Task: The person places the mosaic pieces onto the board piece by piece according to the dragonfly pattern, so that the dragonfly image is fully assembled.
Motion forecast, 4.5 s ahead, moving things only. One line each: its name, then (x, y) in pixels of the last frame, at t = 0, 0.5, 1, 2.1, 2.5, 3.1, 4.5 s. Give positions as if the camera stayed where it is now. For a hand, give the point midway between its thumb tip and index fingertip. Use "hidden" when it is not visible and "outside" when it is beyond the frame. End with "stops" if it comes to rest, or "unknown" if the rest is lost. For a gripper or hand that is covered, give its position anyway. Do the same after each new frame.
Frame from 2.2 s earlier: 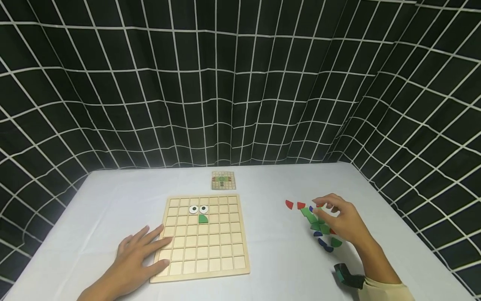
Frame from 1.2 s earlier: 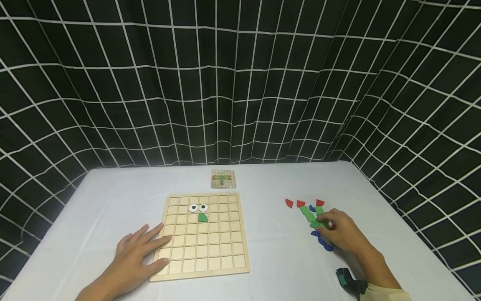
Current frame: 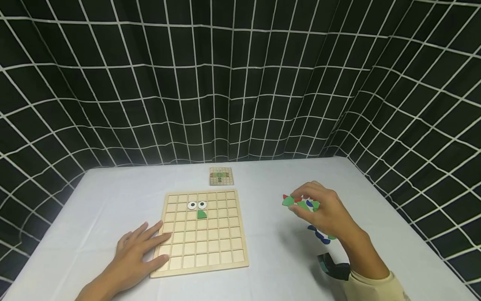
green quarter-circle mosaic piece: (289, 201) (246, 203) (210, 204) (191, 215) stops
right hand: (294, 205) (254, 206) (216, 207) (197, 215) (197, 216) (199, 213) (310, 182)

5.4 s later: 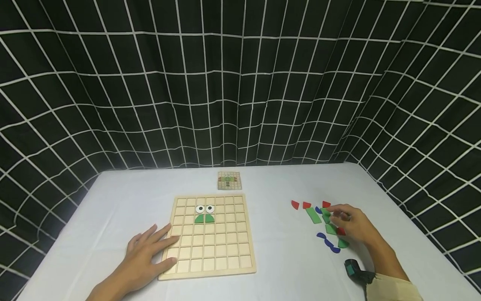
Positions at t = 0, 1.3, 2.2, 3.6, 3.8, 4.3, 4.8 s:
green quarter-circle mosaic piece: (327, 218) (330, 213) (297, 203) (214, 219) (211, 221) (208, 225) (209, 225)
right hand: (335, 216) (333, 216) (299, 207) (214, 221) (212, 223) (211, 229) (208, 227)

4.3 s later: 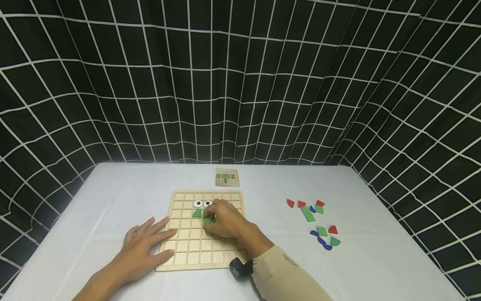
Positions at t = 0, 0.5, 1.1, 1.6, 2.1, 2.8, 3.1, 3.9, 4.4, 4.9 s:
right hand: (209, 224) (206, 221) (203, 220) (204, 219) (212, 215) (229, 199) (251, 196) (325, 200) (344, 222) (338, 238)

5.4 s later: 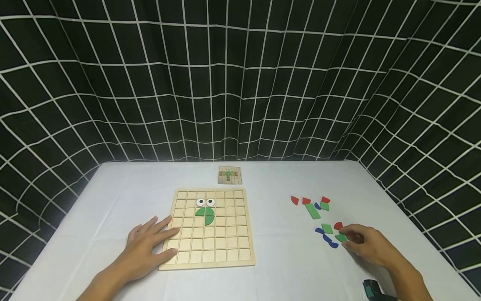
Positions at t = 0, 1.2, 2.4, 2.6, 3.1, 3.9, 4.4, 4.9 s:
green quarter-circle mosaic piece: (341, 238) (342, 227) (265, 206) (247, 207) (218, 209) (200, 218) stops
right hand: (346, 239) (349, 232) (273, 210) (254, 211) (225, 213) (206, 222) stops

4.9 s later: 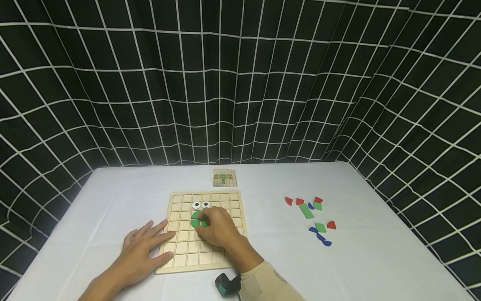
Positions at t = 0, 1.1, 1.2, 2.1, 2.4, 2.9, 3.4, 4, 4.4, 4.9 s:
green square mosaic piece: (304, 208) (304, 208) (304, 208) (304, 208) (304, 207) (303, 208) (301, 207) (295, 199) (280, 192) (241, 192)
right hand: (203, 226) (254, 196) (266, 194) (310, 202) (311, 208) (311, 212) (309, 212) (303, 202) (289, 196) (249, 195)

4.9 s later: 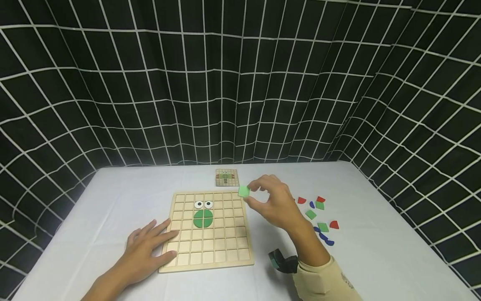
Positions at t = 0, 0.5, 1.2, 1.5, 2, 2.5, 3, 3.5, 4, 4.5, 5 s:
green square mosaic piece: (243, 191) (208, 196) (190, 209) (189, 213) stops
right hand: (252, 195) (215, 200) (196, 212) (195, 214) (194, 215) (195, 209) (219, 191) (276, 191) (316, 194) (318, 205) (318, 217)

